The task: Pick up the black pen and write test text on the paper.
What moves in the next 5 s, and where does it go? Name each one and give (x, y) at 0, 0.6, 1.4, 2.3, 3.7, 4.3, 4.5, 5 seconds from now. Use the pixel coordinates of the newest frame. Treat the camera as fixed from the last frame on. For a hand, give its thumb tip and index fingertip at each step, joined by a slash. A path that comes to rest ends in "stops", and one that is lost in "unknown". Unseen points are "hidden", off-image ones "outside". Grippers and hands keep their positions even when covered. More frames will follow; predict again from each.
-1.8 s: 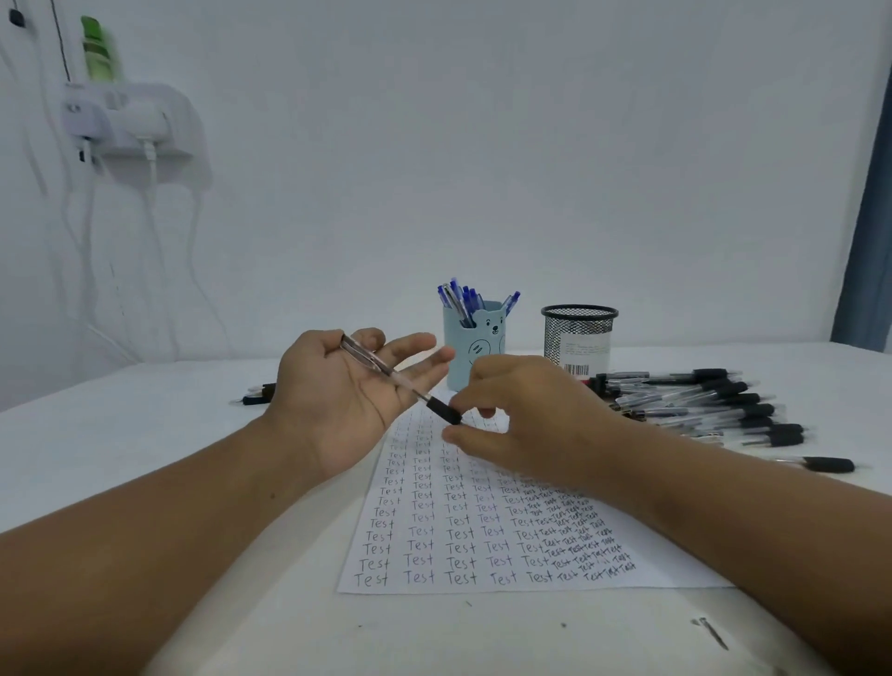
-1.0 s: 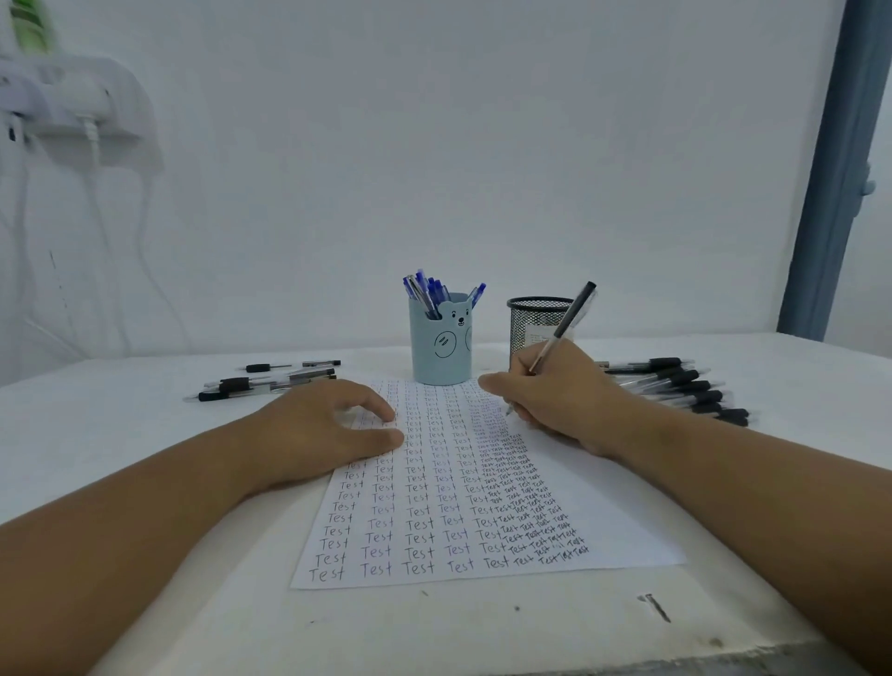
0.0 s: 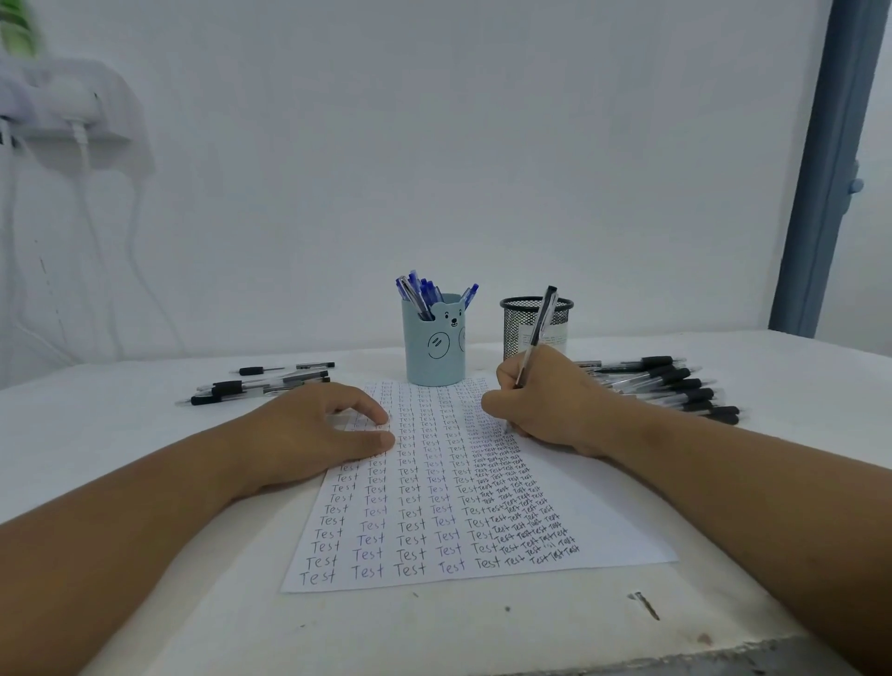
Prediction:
black pen with clear barrel: (531, 354) (529, 354) (531, 353) (532, 352) (491, 339) (485, 362) (482, 363) (549, 329)
right hand: (493, 402)/(522, 407) (495, 399)/(522, 402) (495, 398)/(526, 401) (499, 398)/(531, 400) (478, 338)/(472, 335) (470, 367)/(468, 364) (470, 366)/(468, 364) (535, 327)/(510, 325)

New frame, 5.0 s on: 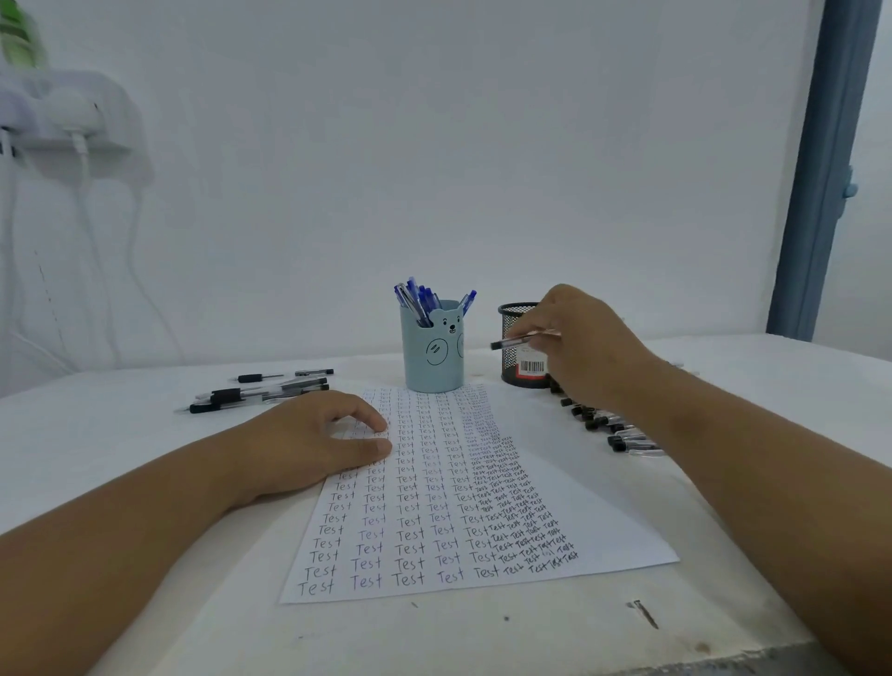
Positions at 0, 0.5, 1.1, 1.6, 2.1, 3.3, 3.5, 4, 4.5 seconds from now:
black pen with clear barrel: (546, 336) (593, 366) (596, 368) (603, 371) (603, 371) hidden hidden hidden hidden
black pen with clear barrel: hidden hidden hidden (272, 393) (263, 408) (415, 346) (441, 356) (551, 351) (538, 363)
left hand: (396, 442)/(388, 427) (395, 441)/(388, 427) (396, 442)/(391, 427) (324, 391)/(334, 384) (269, 402)/(282, 406) (360, 295)/(390, 323) (401, 311)/(437, 345) (422, 405)/(416, 408) (416, 413)/(409, 408)
right hand: (533, 333)/(508, 332) (606, 356)/(559, 361) (572, 373)/(543, 367) (436, 423)/(432, 417) (436, 429)/(432, 428) (446, 392)/(454, 378) (445, 391)/(457, 393) (479, 377)/(505, 387) (495, 404)/(519, 414)

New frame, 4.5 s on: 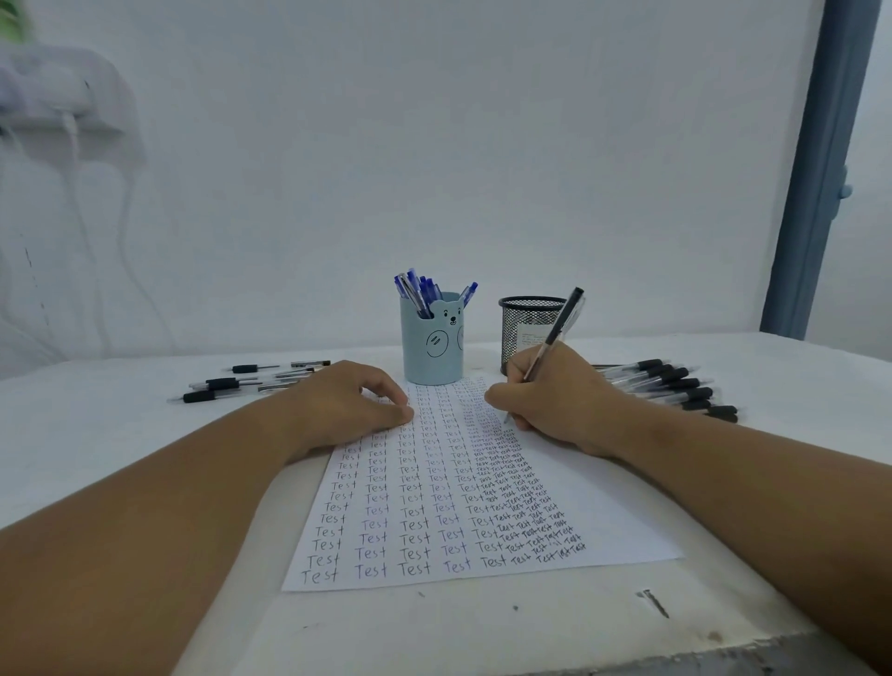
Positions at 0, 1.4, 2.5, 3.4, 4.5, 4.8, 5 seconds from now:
black pen with clear barrel: (542, 354) (537, 355) (537, 353) (538, 352) (536, 351) (549, 327) (507, 331)
right hand: (496, 396)/(521, 406) (495, 401)/(519, 411) (497, 400)/(523, 407) (498, 398)/(520, 406) (499, 397)/(525, 403) (497, 310)/(518, 379) (477, 328)/(508, 347)

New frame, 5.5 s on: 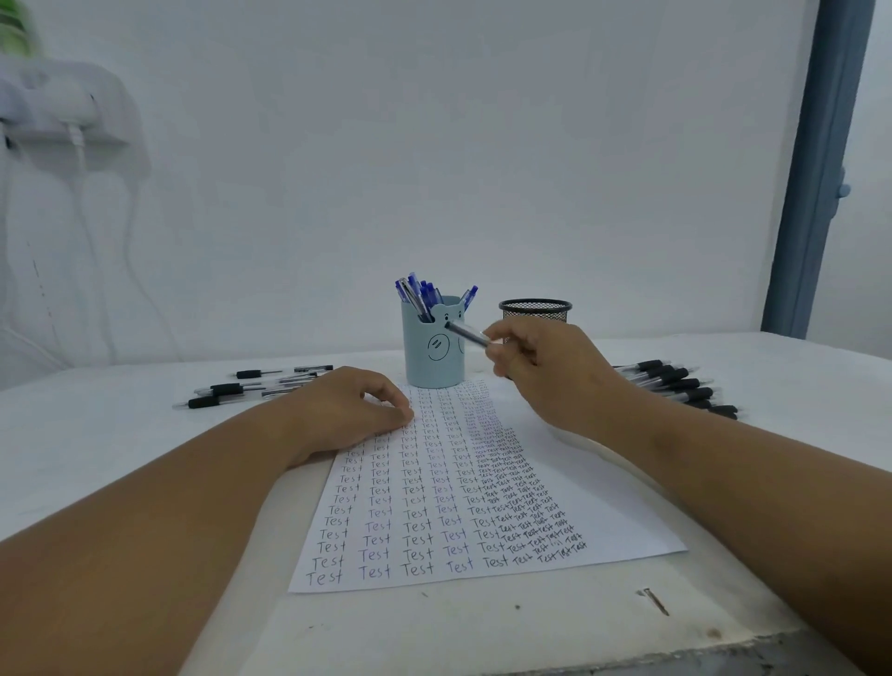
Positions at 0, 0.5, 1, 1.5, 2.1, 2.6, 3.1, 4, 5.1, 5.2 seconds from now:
black pen with clear barrel: (496, 348) (498, 353) (590, 343) (599, 364) (599, 364) (599, 364) (599, 364) hidden hidden hidden
black pen with clear barrel: (240, 397) (240, 397) (240, 397) (240, 397) (240, 397) (259, 391) (320, 346) (416, 355) (535, 352) (534, 352)
left hand: (417, 408)/(414, 408) (415, 407)/(412, 407) (414, 407)/(412, 408) (416, 406)/(414, 407) (296, 398)/(318, 399) (295, 393)/(317, 397) (272, 296)/(284, 290) (368, 322)/(388, 316) (428, 417)/(426, 407) (427, 416)/(427, 407)
right hand: (493, 342)/(486, 349) (499, 348)/(488, 356) (589, 341)/(558, 349) (584, 348)/(556, 344) (442, 426)/(431, 424) (442, 427)/(429, 426) (441, 426)/(430, 424) (457, 386)/(456, 388) (499, 394)/(517, 409) (498, 395)/(515, 410)

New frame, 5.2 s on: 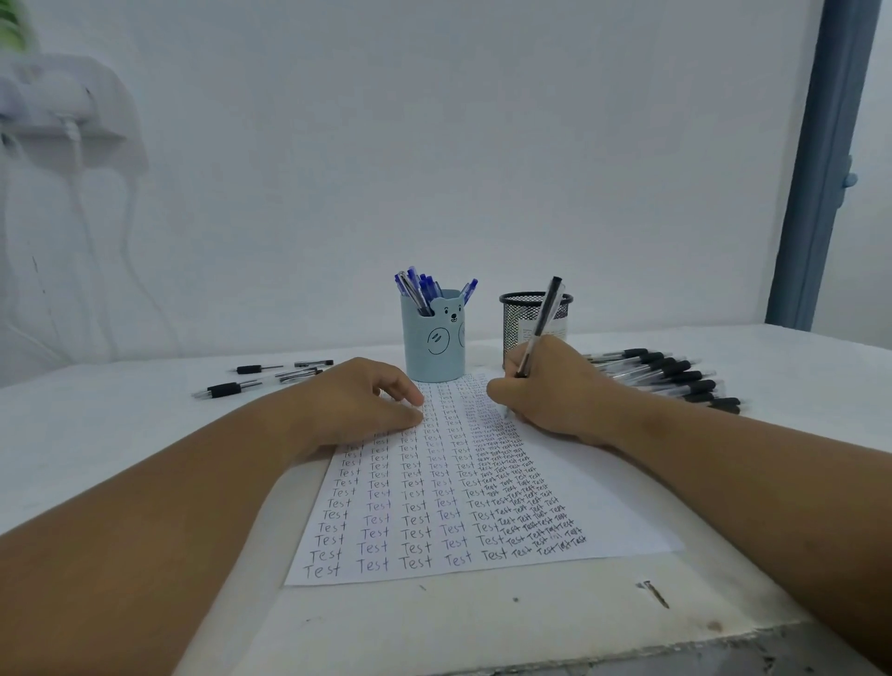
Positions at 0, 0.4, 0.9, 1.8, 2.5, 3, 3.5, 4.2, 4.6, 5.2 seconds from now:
black pen with clear barrel: (534, 344) (532, 346) (531, 346) (532, 345) (531, 344) (530, 343) (527, 344) (536, 318) (527, 318) (508, 338)
right hand: (498, 388)/(516, 403) (498, 392)/(518, 401) (499, 391)/(515, 404) (499, 390)/(525, 396) (501, 390)/(522, 397) (500, 391)/(527, 394) (501, 391)/(526, 394) (502, 296)/(522, 317) (502, 316)/(502, 332) (491, 335)/(488, 342)

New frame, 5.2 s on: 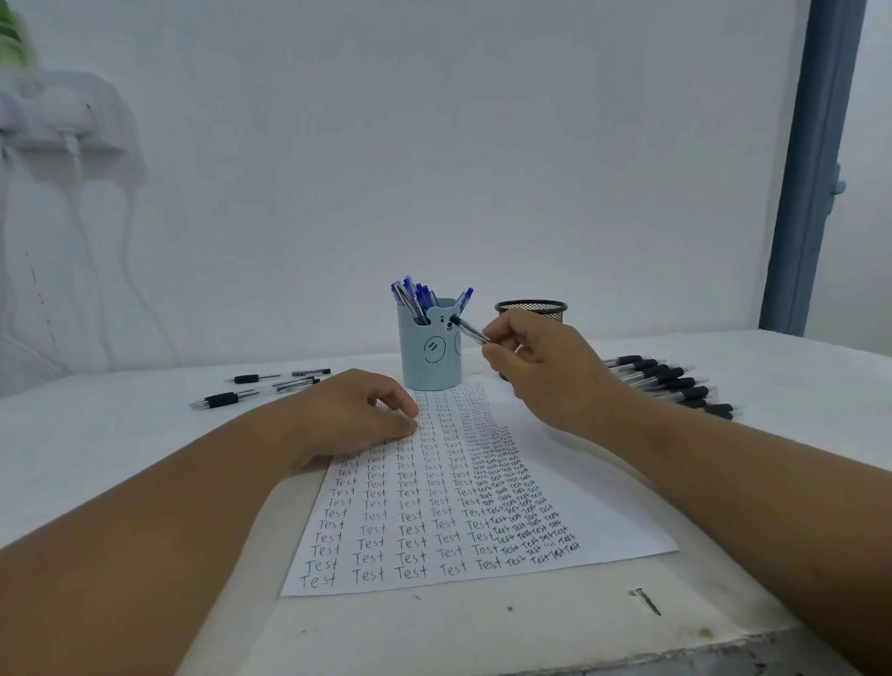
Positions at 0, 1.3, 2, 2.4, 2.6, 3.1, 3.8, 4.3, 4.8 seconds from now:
black pen with clear barrel: (502, 348) (616, 363) stops
black pen with clear barrel: hidden hidden (314, 396) (368, 335) (434, 350) (480, 349) (488, 344) (549, 337) (531, 352)
left hand: (419, 419)/(419, 414) (383, 392)/(390, 386) (297, 396)/(316, 386) (335, 365)/(372, 349) (406, 385)/(437, 365) (455, 387)/(459, 395) (455, 379)/(475, 381) (441, 418)/(436, 408) (438, 423)/(434, 411)
right hand: (486, 344)/(484, 351) (456, 406)/(445, 401) (443, 426)/(440, 429) (451, 382)/(441, 374) (458, 334)/(449, 319) (508, 309)/(516, 297) (455, 353)/(461, 363) (492, 363)/(501, 369) (498, 398)/(503, 413)

